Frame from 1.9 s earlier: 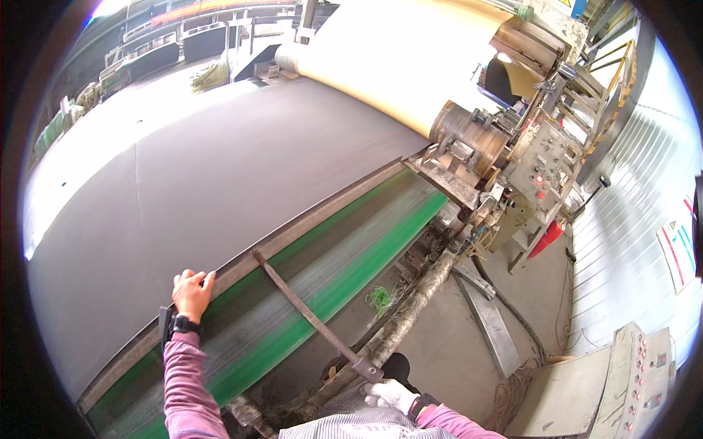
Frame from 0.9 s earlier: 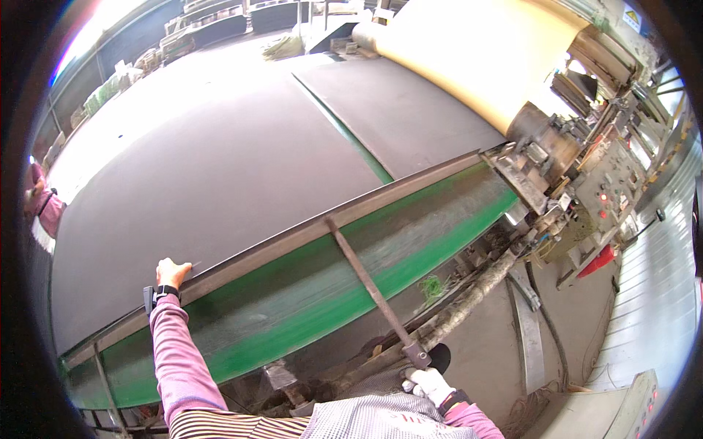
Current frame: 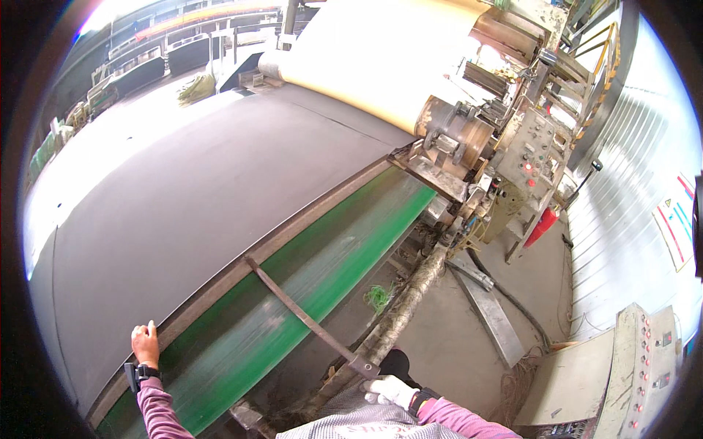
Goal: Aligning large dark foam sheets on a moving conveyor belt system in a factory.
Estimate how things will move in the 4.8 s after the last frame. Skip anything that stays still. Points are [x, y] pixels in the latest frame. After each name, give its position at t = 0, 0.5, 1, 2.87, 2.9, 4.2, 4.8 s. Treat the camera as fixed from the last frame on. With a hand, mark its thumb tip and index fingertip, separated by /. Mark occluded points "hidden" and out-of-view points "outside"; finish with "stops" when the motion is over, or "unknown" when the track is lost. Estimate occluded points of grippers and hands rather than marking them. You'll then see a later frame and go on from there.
large dark foam sheet: [198, 198] [207, 189] [209, 184] [292, 144] [292, 144] [292, 144] hidden
large dark foam sheet: [44, 291] [44, 291] [44, 291] [130, 237] [132, 235] [197, 190] [181, 202]
left hand: [151, 324]/[149, 334] [223, 270]/[214, 272] [160, 320]/[157, 324] [174, 297]/[162, 300] [180, 292]/[168, 295] [234, 261]/[219, 270] [176, 309]/[173, 312]

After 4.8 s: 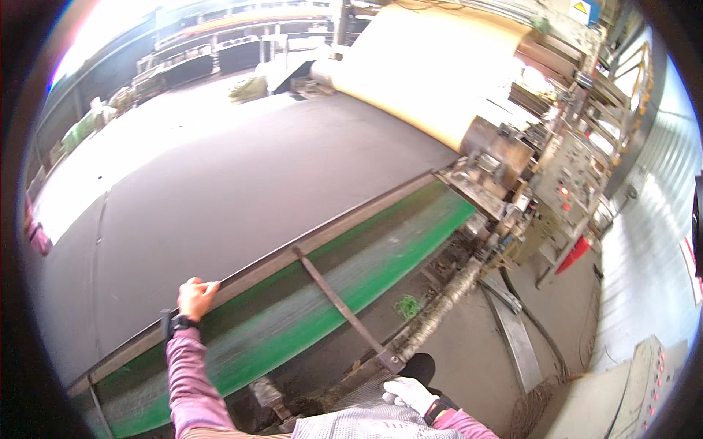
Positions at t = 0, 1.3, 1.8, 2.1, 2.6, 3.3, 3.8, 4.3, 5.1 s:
large dark foam sheet: [253, 181] [316, 155] [316, 155] [316, 155] [316, 155] [316, 155] hidden hidden hidden
large dark foam sheet: [68, 285] [68, 285] [68, 285] [192, 215] [246, 182] [299, 171] [271, 182] [230, 190] [315, 159]
left hand: [215, 285]/[211, 288] [301, 246]/[283, 247] [245, 253]/[238, 243] [180, 298]/[164, 296] [212, 272]/[208, 274] [244, 265]/[234, 277] [169, 299]/[166, 295] [248, 268]/[241, 274] [265, 266]/[258, 258]
right hand: [387, 385]/[384, 389] [383, 396]/[371, 389] [375, 391]/[381, 389] [375, 391]/[378, 391] [381, 390]/[372, 385] [379, 390]/[370, 386] [382, 390]/[371, 384] [385, 387]/[383, 384] [395, 378]/[388, 371]

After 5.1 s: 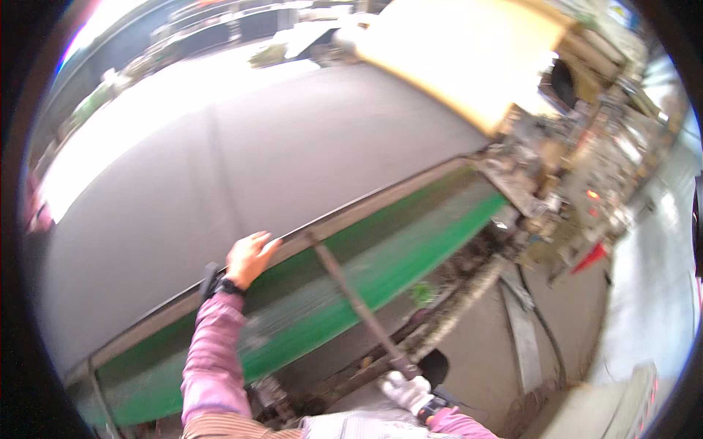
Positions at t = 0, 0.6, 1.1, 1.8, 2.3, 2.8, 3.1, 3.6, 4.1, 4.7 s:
large dark foam sheet: [132, 225] [158, 207] [213, 178] [281, 153] [290, 148] [251, 160] [294, 144] [345, 148] [470, 111] [470, 111]
large dark foam sheet: hidden hidden hidden [69, 241] [69, 241] [69, 241] [69, 241] [69, 241] [69, 241] [180, 201]
left hand: [275, 249]/[268, 240] [172, 279]/[156, 278] [250, 238]/[248, 234] [225, 258]/[215, 267] [272, 238]/[272, 235] [231, 265]/[226, 260] [254, 245]/[252, 245] [228, 263]/[223, 264] [296, 231]/[290, 220] [179, 279]/[163, 274]
right hand: [404, 375]/[398, 368] [384, 386]/[387, 381] [382, 386]/[382, 380] [381, 385]/[375, 377] [384, 385]/[383, 380] [398, 382]/[397, 388] [398, 382]/[395, 386] [397, 383]/[394, 388] [398, 382]/[397, 388] [400, 384]/[401, 389]

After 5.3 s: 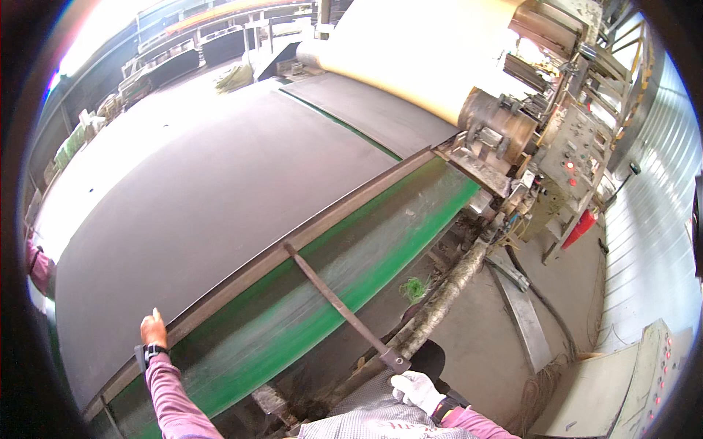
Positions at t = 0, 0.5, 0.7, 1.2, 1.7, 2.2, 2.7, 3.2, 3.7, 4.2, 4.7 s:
large dark foam sheet: [203, 198] [248, 179] [250, 173] [247, 177] [247, 165] [281, 159] [392, 104] stops
large dark foam sheet: hidden [70, 282] [70, 282] [70, 282] [70, 282] [70, 282] [70, 282] [162, 229] [186, 207] [237, 185] [271, 162]
left hand: [157, 307]/[158, 320] [237, 270]/[224, 280] [271, 246]/[256, 256] [175, 305]/[173, 302] [242, 264]/[238, 273] [209, 289]/[207, 292] [284, 241]/[273, 237] [172, 305]/[157, 306] [218, 260]/[214, 261] [174, 306]/[172, 311] [260, 253]/[250, 261]

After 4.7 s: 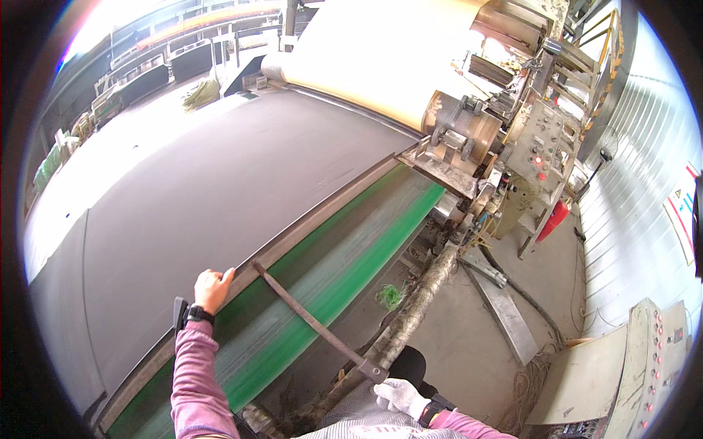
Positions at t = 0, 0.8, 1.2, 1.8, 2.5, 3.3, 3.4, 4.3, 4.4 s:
large dark foam sheet: [225, 187] [188, 204] [240, 181] [261, 161] [261, 161] [261, 161] hidden hidden hidden
large dark foam sheet: [59, 302] [59, 302] [59, 302] [105, 272] [131, 250] [197, 210] [201, 198] [209, 197] [204, 201]
left hand: [231, 273]/[222, 282] [203, 295]/[193, 309] [167, 316]/[167, 325] [234, 271]/[228, 272] [165, 321]/[151, 323] [150, 331]/[152, 345] [165, 322]/[165, 336] [151, 333]/[149, 323] [153, 332]/[152, 325]

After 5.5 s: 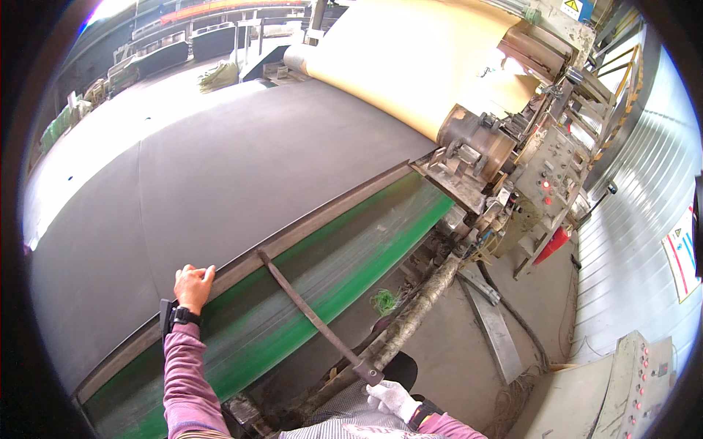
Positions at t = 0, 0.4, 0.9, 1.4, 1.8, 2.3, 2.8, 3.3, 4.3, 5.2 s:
large dark foam sheet: [269, 165] [282, 150] [282, 150] [282, 150] hidden hidden hidden hidden hidden hidden
large dark foam sheet: [86, 258] [107, 255] [135, 231] [173, 208] [215, 180] [220, 178] [229, 174] [229, 170] [293, 159] [293, 159]
large dark foam sheet: hidden hidden hidden hidden [41, 264] [41, 264] [41, 264] [41, 264] [103, 256] [161, 217]
left hand: [211, 269]/[206, 276] [184, 276]/[169, 270] [160, 295]/[150, 299] [131, 301]/[130, 316] [166, 298]/[163, 306] [255, 246]/[242, 254] [158, 297]/[155, 307] [219, 263]/[216, 266] [218, 260]/[213, 253] [142, 304]/[141, 305]

